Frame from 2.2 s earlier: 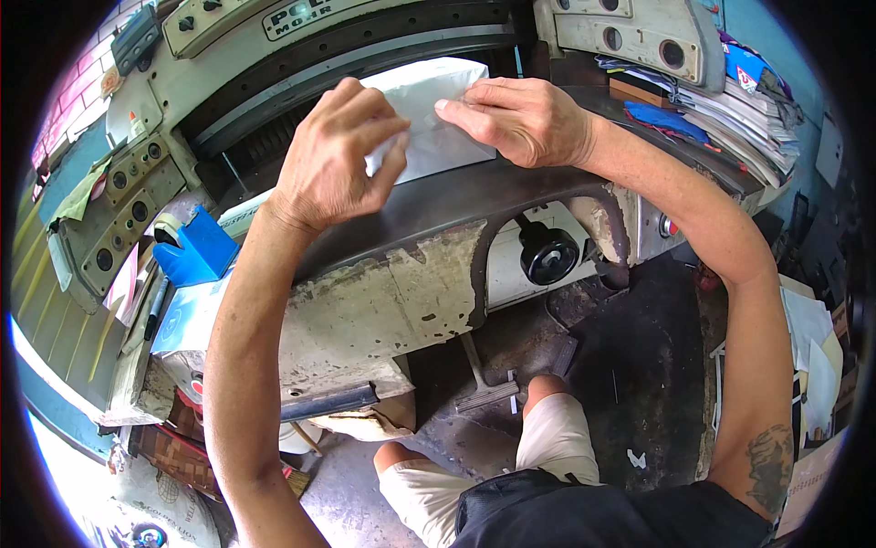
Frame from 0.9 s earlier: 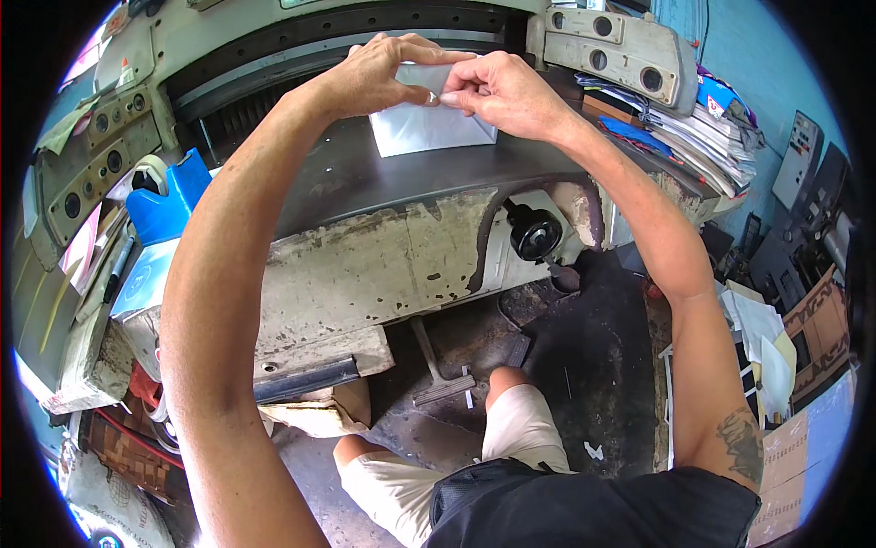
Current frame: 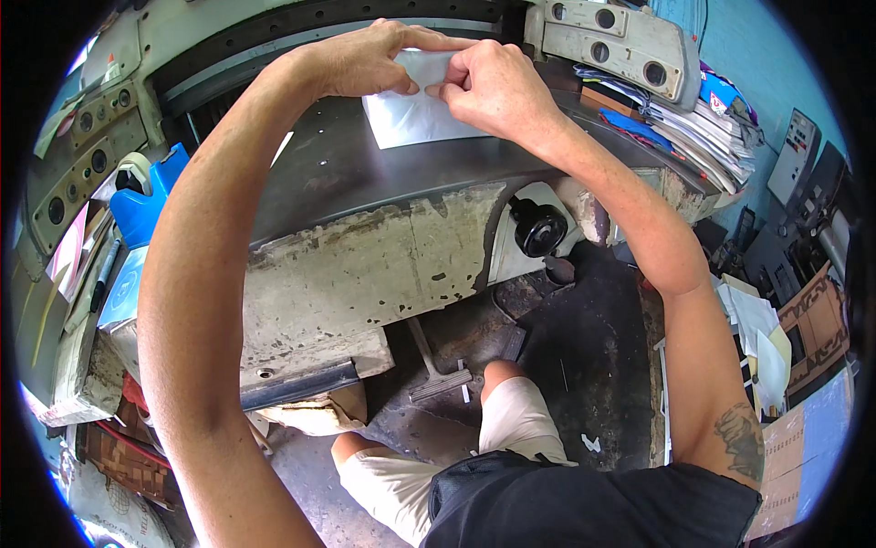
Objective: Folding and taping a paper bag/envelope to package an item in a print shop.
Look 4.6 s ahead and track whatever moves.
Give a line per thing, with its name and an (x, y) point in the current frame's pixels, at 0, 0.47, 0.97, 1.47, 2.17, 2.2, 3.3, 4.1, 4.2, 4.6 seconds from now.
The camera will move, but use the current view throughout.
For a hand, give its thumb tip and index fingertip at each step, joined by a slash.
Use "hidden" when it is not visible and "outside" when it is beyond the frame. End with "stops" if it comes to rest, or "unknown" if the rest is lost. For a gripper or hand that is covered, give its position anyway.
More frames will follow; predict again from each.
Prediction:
white paper-wrapped package: (422, 104) (426, 103) (439, 98) (450, 86) (407, 47) (407, 47) (407, 47) (415, 78) (413, 79) (419, 86)
strip of clear tape: hidden hidden hidden hidden hidden hidden (534, 143) (485, 112) stops
left hand: (403, 94)/(459, 54) (421, 91)/(452, 48) (408, 91)/(463, 52) (421, 115)/(483, 60) (465, 190)/(464, 140) (464, 192)/(465, 144) (513, 150)/(503, 150) (475, 122)/(441, 128) stops
right hand: (449, 92)/(450, 89) (456, 93)/(460, 89) (466, 96)/(514, 94) outside (165, 177)/(176, 185) (166, 171)/(176, 180) (559, 128)/(498, 106) (501, 101)/(480, 60) (500, 101)/(479, 61) (498, 106)/(486, 69)

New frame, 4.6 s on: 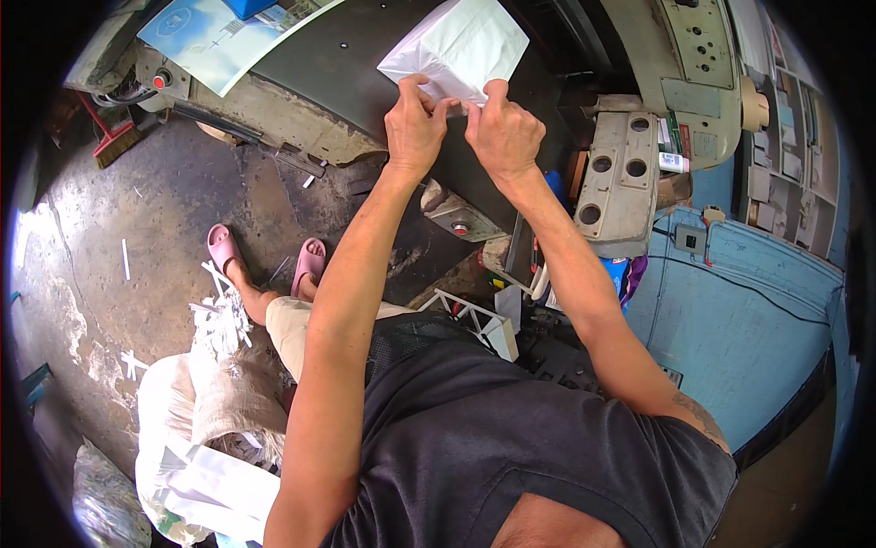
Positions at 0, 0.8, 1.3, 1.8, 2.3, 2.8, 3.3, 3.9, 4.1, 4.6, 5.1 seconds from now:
white paper-wrapped package: (454, 49) (466, 42) (466, 42) (466, 42) (466, 42) (466, 42) (468, 44) (475, 47) stops
strip of clear tape: hidden hidden hidden (268, 20) (407, 131) (415, 127) (419, 106) hidden hidden hidden hidden
left hand: (452, 98)/(424, 78) (317, 202)/(306, 188) (169, 164)/(167, 151) (190, 124)/(193, 94) (400, 123)/(408, 108) (415, 128)/(420, 117) (422, 104)/(424, 100) (420, 104)/(414, 101) (417, 100)/(409, 96) (404, 129)/(396, 127) (192, 131)/(194, 111)
right hand: (470, 106)/(491, 90) (341, 31)/(345, 21) outside (292, 31)/(292, 28) (409, 140)/(451, 123) (421, 134)/(456, 122) (418, 114)/(449, 111) (421, 107)/(441, 114) (425, 111)/(440, 118) (432, 124)/(437, 122) (267, 24)/(285, 12)

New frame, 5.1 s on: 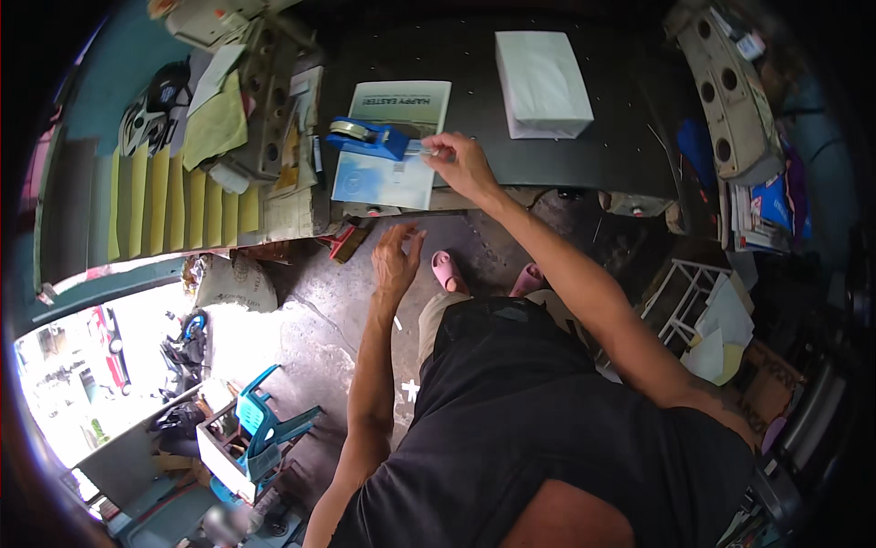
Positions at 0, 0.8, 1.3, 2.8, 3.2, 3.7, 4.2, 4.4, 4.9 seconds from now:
strip of clear tape: (416, 148) (462, 147) (491, 148) (525, 127) hidden hidden hidden hidden hidden
strip of clear tape: hidden hidden hidden hidden hidden hidden hidden (428, 142) (454, 154)
left hand: (421, 235)/(414, 224) (407, 174)/(395, 149) (478, 163)/(476, 116) (516, 121)/(531, 102) (471, 151)/(486, 125) (386, 188)/(382, 156) (388, 182)/(389, 156) (387, 183)/(390, 159) (449, 158)/(444, 140)
right hand: (419, 161)/(422, 147) (414, 135)/(423, 134) (499, 151)/(498, 144) (528, 127)/(599, 121) (516, 148)/(548, 131) (380, 129)/(385, 122) (399, 125)/(405, 127) (428, 143)/(431, 145) (456, 169)/(453, 150)

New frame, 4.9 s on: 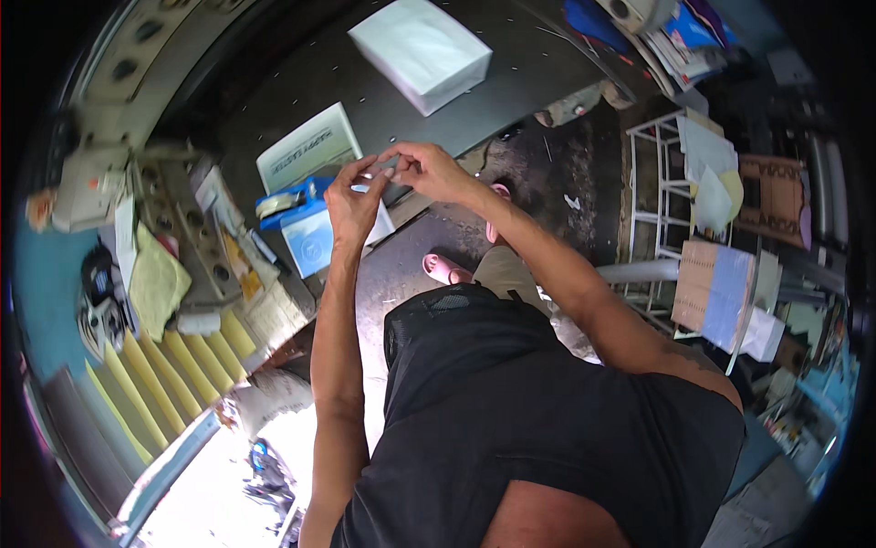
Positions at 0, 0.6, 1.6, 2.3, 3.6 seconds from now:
strip of clear tape: (385, 166) (449, 117) (445, 123) (446, 103) (436, 100)
left hand: (382, 173)/(367, 159) (449, 126)/(429, 116) (448, 126)/(441, 122) (439, 126)/(404, 120) (437, 105)/(418, 95)
right hand: (395, 178)/(381, 164) (461, 112)/(456, 107) (459, 119)/(429, 117) (454, 101)/(433, 88) (442, 98)/(445, 93)

